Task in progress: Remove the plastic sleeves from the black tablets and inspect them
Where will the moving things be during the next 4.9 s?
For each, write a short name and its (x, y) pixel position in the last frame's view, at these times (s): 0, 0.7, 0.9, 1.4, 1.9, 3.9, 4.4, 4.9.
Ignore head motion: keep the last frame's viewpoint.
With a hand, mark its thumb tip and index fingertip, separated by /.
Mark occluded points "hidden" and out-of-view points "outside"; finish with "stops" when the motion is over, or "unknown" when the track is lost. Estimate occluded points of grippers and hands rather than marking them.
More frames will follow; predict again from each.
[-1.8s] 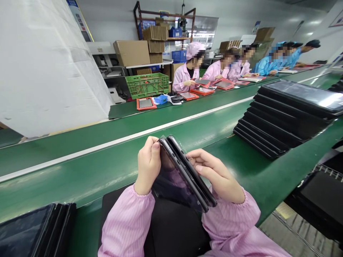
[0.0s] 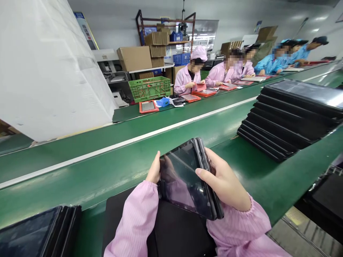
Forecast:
black tablet with grey back: (206, 175) (155, 185) (150, 186) (150, 186) (152, 188) hidden hidden (186, 167)
black tablet with grey back: (185, 178) (150, 190) (145, 190) (146, 190) (147, 194) hidden hidden (177, 175)
left hand: (160, 151)/(165, 161) (111, 145)/(123, 150) (116, 143)/(126, 147) (121, 142)/(135, 142) (122, 142)/(136, 142) unknown
right hand: (195, 166)/(188, 151) (185, 230)/(160, 204) (181, 237)/(153, 195) (173, 225)/(150, 201) (163, 215)/(155, 203) unknown

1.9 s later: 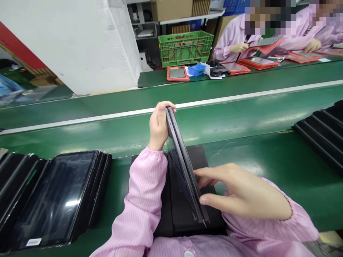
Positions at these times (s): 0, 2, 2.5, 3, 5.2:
black tablet with grey back: (189, 166) hidden hidden (233, 154) (259, 218)
black tablet with grey back: (183, 169) hidden hidden (216, 159) (231, 212)

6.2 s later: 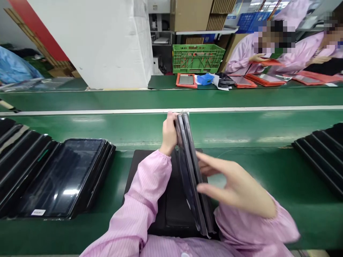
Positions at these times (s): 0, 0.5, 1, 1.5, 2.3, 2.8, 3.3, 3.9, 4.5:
black tablet with grey back: (198, 173) (210, 178) (213, 176) (216, 178) (226, 196) (246, 216) (223, 234) (181, 160) (174, 164)
black tablet with grey back: (190, 175) (202, 179) (204, 176) (207, 178) (216, 195) (231, 213) (210, 231) hidden hidden
clear plastic back film: hidden hidden hidden hidden hidden hidden hidden (181, 160) (174, 164)
left hand: (170, 110)/(184, 121) (209, 146)/(206, 112) (216, 134)/(209, 116) (218, 134)/(210, 117) (234, 169)/(226, 127) (246, 184)/(242, 150) (214, 189)/(216, 155) (165, 195)/(173, 170) (162, 190)/(171, 170)
right hand: (196, 183)/(188, 152) (207, 145)/(205, 123) (210, 139)/(206, 116) (213, 138)/(208, 118) (222, 166)/(220, 127) (243, 176)/(236, 146) (208, 171)/(204, 147) (197, 160)/(193, 160) (194, 159)/(199, 159)

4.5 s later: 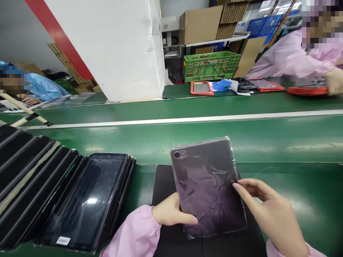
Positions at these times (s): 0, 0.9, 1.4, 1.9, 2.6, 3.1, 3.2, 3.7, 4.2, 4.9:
black tablet with grey back: (208, 188) (203, 180) (203, 180) (210, 187) (209, 211) hidden hidden outside (180, 223) (180, 223)
black tablet with grey back: hidden hidden hidden hidden hidden (170, 182) (160, 178) (158, 180) (163, 189) (162, 195)
clear plastic back film: (208, 188) (192, 184) hidden hidden (197, 189) (283, 230) hidden hidden hidden hidden
clear plastic back film: hidden hidden hidden hidden hidden (170, 182) (160, 178) (158, 180) (163, 189) (162, 193)
left hand: (200, 226)/(204, 196) (200, 224)/(205, 204) (200, 224)/(205, 201) (199, 224)/(198, 203) (194, 222)/(195, 202) (169, 201)/(167, 186) (155, 194)/(154, 184) (152, 200)/(152, 185) (155, 218)/(154, 196) (154, 228)/(159, 205)
right hand: (237, 185)/(240, 183) (195, 214)/(192, 219) unknown

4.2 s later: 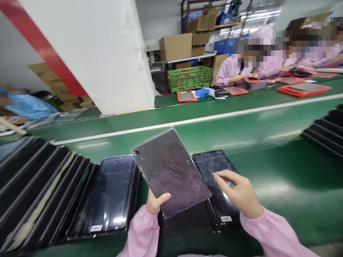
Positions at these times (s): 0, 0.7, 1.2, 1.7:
clear plastic back film: (171, 173) (173, 172) (161, 181) (147, 194)
right hand: (212, 178)/(210, 179) (191, 165)/(193, 166) unknown

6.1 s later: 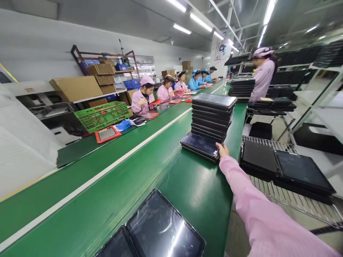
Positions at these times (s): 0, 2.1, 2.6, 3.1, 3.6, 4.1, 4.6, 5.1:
short stack of black tablets: (202, 146) (206, 144) (203, 144) (200, 144) (186, 154) stops
right hand: (217, 142)/(218, 142) (180, 139)/(182, 136) unknown

